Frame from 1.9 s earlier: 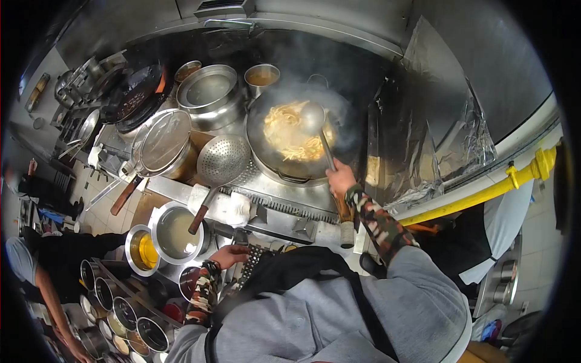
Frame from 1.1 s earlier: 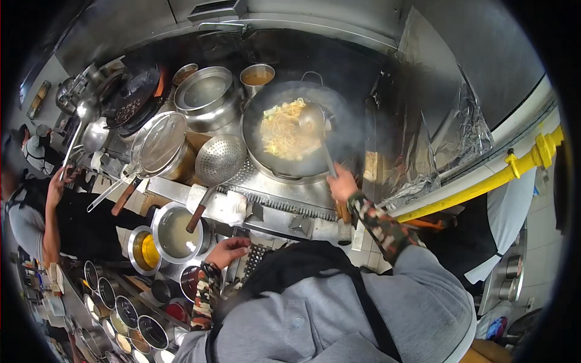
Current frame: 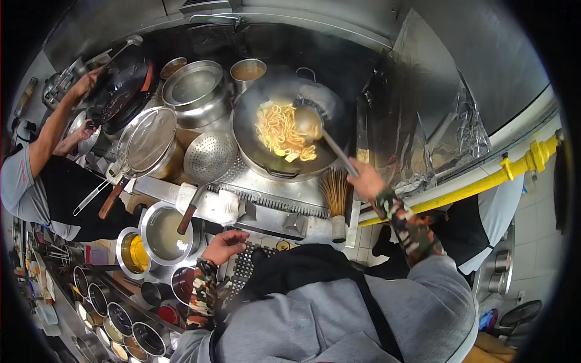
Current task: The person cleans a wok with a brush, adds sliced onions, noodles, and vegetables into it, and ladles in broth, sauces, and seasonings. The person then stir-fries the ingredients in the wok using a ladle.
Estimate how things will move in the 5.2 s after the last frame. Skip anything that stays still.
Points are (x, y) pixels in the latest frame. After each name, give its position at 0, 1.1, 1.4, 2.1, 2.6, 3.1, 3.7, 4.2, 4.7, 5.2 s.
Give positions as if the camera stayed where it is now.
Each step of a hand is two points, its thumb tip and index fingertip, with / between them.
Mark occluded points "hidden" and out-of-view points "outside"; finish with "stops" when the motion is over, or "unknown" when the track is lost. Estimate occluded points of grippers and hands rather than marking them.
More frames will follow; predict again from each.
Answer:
long steel ladle with wooden grip: (334, 148) (332, 151) (342, 176) (340, 164) (328, 160) (334, 153) (335, 154) (199, 279) (167, 267) (171, 264)
left hand: (244, 247)/(247, 234) (303, 177)/(296, 178) (312, 190)/(302, 196) (308, 184)/(301, 187) (305, 174)/(297, 177) (305, 174)/(296, 178) (262, 275)/(254, 267) (223, 340)/(218, 332) (210, 359)/(204, 351) (207, 361)/(200, 351)
right hand: (349, 172)/(348, 153) (367, 182)/(358, 163) (389, 212)/(379, 189) (380, 199)/(373, 173) (361, 187)/(354, 167) (359, 191)/(358, 171) (346, 187)/(344, 173) (246, 299)/(237, 291) (184, 277)/(182, 273) (184, 274)/(186, 274)

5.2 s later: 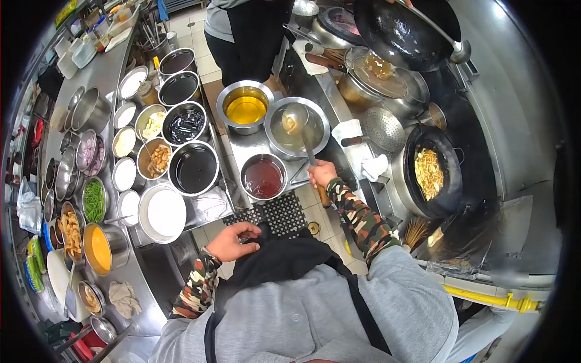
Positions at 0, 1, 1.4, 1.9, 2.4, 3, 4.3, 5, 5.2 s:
long steel ladle with wooden grip: (308, 148) (454, 202) (449, 200) (449, 198) (449, 201) (460, 200) (457, 204) (324, 153) (309, 154)
left hand: (257, 247)/(259, 232) (360, 249)/(365, 237) (396, 243)/(400, 233) (410, 201)/(413, 194) (403, 207)/(409, 202) (414, 211)/(420, 206) (389, 252)/(395, 242) (305, 248)/(310, 232) (280, 242)/(286, 227)
right hand: (308, 166)/(307, 167) (448, 221)/(447, 218) (440, 215)/(440, 213) (439, 213)/(440, 213) (444, 224)/(445, 218) (453, 215)/(454, 212) (448, 224)/(455, 216) (327, 177)/(324, 167) (315, 177)/(313, 172)

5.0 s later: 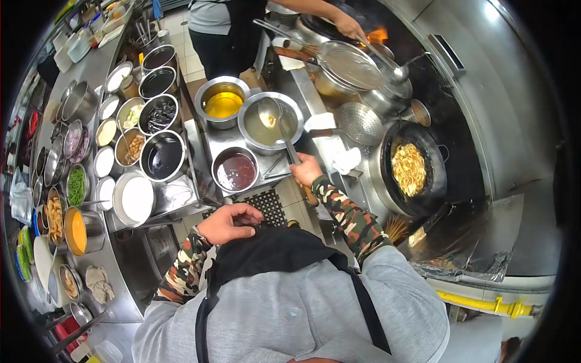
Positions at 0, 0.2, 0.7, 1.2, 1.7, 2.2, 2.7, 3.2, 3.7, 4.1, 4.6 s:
long steel ladle with wooden grip: (288, 142) (274, 144) (318, 142) (331, 149) (421, 186) (426, 199) (426, 189) (426, 202) (436, 203) (383, 197) (181, 189)
left hand: (254, 233)/(261, 217) (230, 226)/(238, 212) (250, 226)/(258, 215) (297, 244)/(306, 232) (319, 242)/(322, 233) (332, 245)/(337, 238) (330, 242)/(342, 232) (320, 248)/(333, 241) (312, 236)/(313, 218) (261, 253)/(263, 233) (197, 263)/(197, 242)
right hand: (290, 166)/(289, 157) (279, 166)/(278, 162) (326, 165)/(325, 161) (337, 169)/(336, 168) (431, 222)/(420, 210) (427, 218)/(425, 214) (422, 203)/(420, 202) (416, 213)/(415, 213) (428, 227)/(431, 218) (388, 243)/(384, 229) (212, 233)/(208, 206)

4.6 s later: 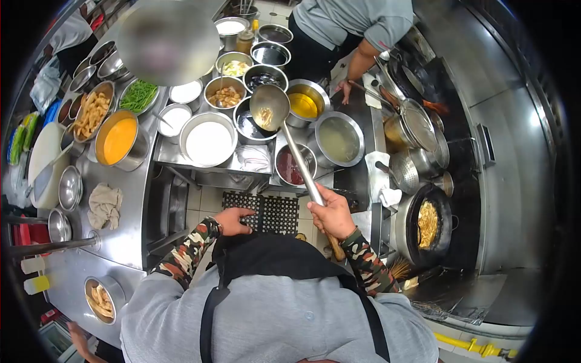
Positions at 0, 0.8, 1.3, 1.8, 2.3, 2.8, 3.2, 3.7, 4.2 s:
long steel ladle with wooden grip: (295, 156) (357, 177) (443, 249) (443, 244) (322, 85) (294, 71) (305, 69) (404, 136) (441, 250)
left hand: (250, 231)/(253, 212) (267, 236)/(273, 218) (317, 249)/(322, 233) (317, 237)/(318, 222) (297, 176)/(308, 156) (265, 154)/(280, 135) (284, 163)/(298, 146) (321, 195)/(336, 184) (392, 248)/(399, 242)
right hand: (309, 206)/(310, 182) (380, 230)/(363, 216) (432, 267)/(441, 260) (429, 259)/(433, 254) (333, 118)/(328, 110) (300, 95)/(299, 87) (309, 95)/(307, 89) (420, 180)/(406, 167) (431, 260)/(433, 257)

